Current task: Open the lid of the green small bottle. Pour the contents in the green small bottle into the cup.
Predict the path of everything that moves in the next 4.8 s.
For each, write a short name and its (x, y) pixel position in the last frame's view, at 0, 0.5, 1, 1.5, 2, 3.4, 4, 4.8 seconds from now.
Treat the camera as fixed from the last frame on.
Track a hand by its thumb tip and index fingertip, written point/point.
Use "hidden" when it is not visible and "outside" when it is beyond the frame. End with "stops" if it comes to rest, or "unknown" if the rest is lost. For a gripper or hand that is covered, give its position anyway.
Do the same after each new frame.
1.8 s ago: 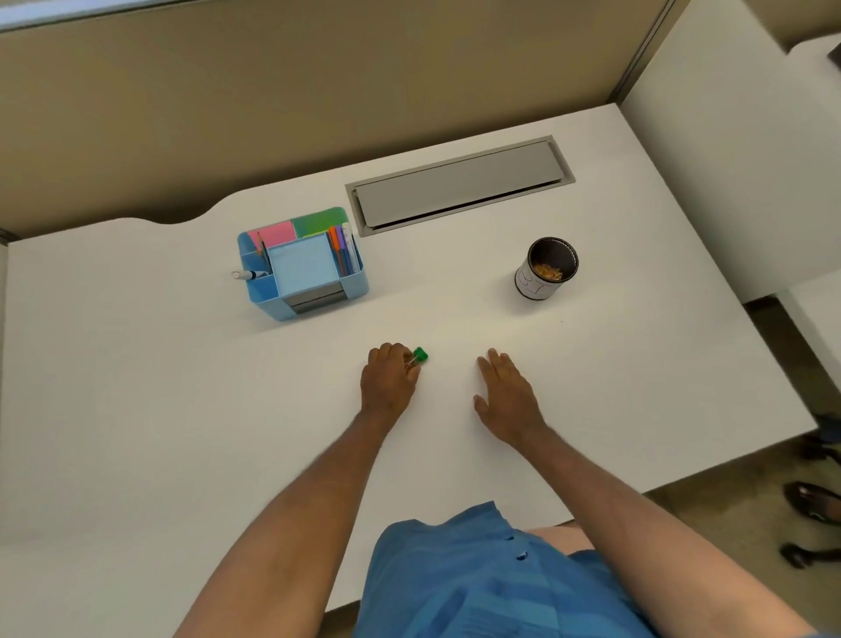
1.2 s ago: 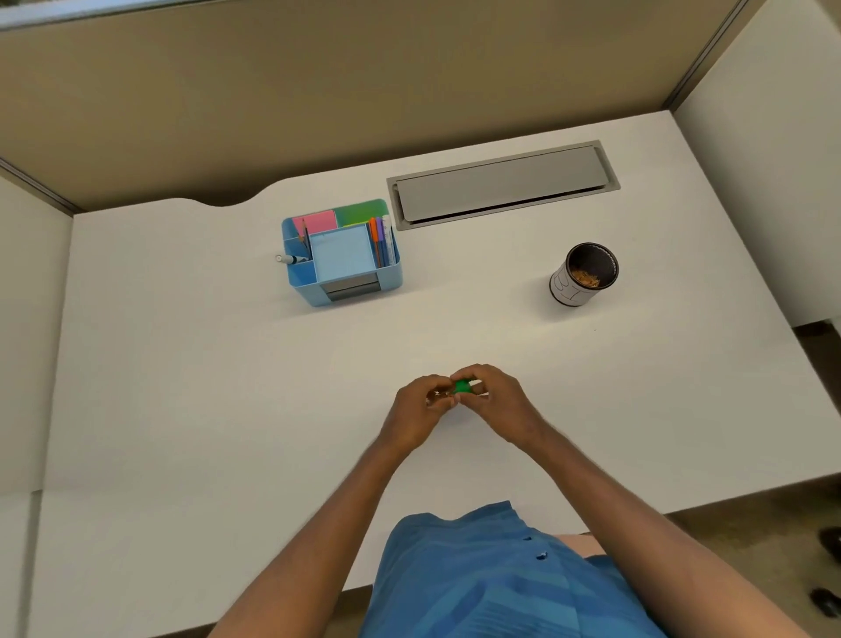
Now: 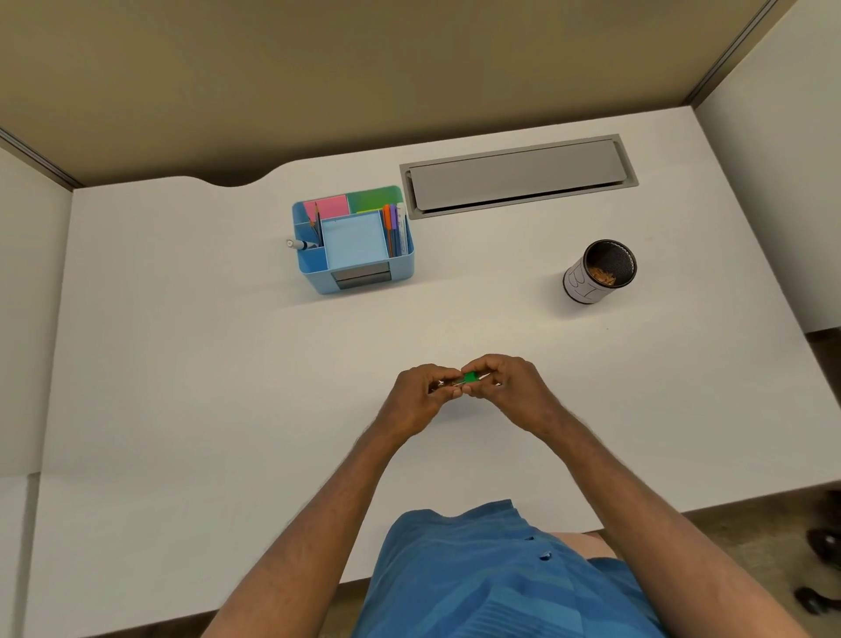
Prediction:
small clear bottle: (451, 383) (451, 383) (452, 380) (449, 385) (450, 380) (445, 367) (561, 325) (638, 272)
green bottle cap: (469, 378) (470, 378) (468, 373) (464, 379) (465, 375) (490, 361) hidden hidden
left hand: (459, 389)/(463, 377) (459, 388)/(463, 375) (457, 378)/(465, 382) (457, 386)/(464, 390) (457, 383)/(465, 386) (448, 379)/(451, 365) (559, 332)/(562, 316) (626, 286)/(591, 236)
right hand: (466, 390)/(462, 378) (464, 386)/(463, 373) (462, 386)/(463, 368) (459, 394)/(456, 377) (461, 391)/(459, 372) (492, 372)/(490, 356) (566, 342)/(573, 325) (638, 281)/(639, 265)

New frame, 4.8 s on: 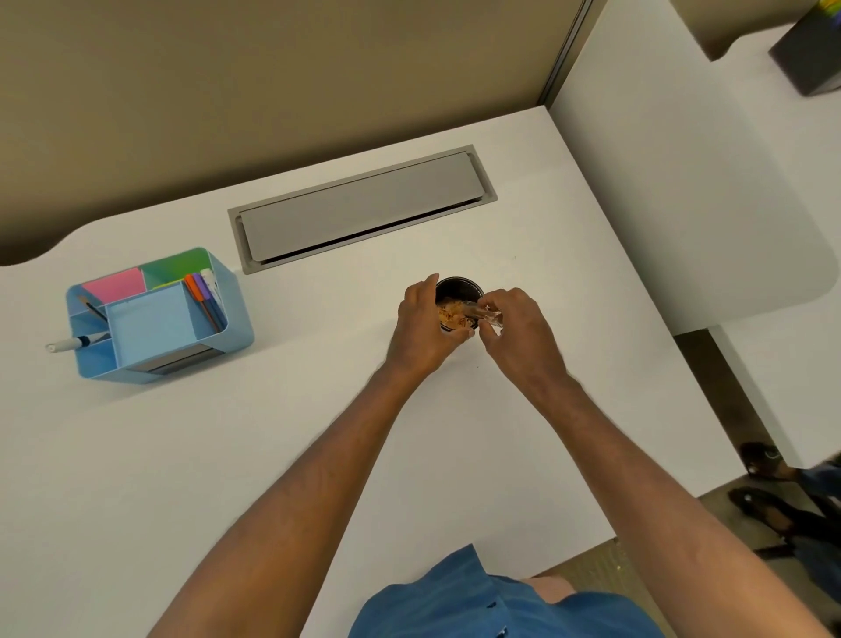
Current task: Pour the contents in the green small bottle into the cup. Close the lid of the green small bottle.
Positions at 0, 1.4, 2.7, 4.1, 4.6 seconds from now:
small clear bottle: (482, 314) (481, 313) (391, 455) (311, 525) (296, 516)
green bottle cap: hidden hidden (357, 429) (282, 518) (264, 511)
left hand: (473, 331)/(433, 277) (462, 340)/(422, 285) (348, 427)/(356, 417) (279, 534)/(285, 504) (262, 529)/(267, 501)
right hand: (483, 325)/(482, 306) (478, 322)/(484, 306) (393, 468)/(390, 440) (317, 535)/(313, 508) (299, 529)/(292, 501)

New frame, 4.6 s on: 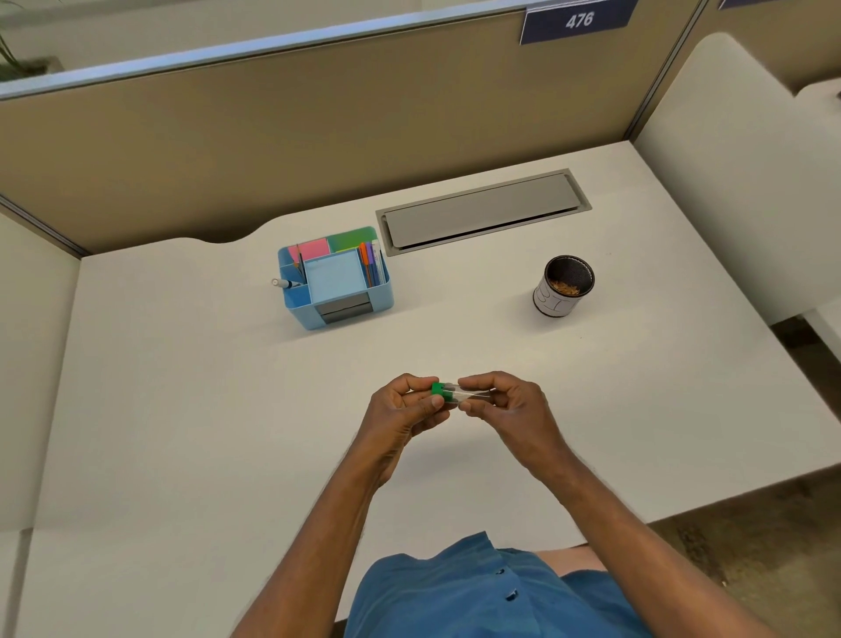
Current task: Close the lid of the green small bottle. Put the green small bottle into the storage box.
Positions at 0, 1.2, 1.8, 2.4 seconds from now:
small clear bottle: (464, 396) (367, 311) hidden hidden
green bottle cap: (439, 391) (366, 292) (300, 286) hidden
left hand: (440, 401)/(439, 387) (313, 312)/(313, 311) (282, 300)/(282, 299) (282, 302)/(281, 302)
right hand: (465, 407)/(462, 384) (367, 309)/(359, 284) (298, 294)/(296, 284) (297, 296)/(302, 301)

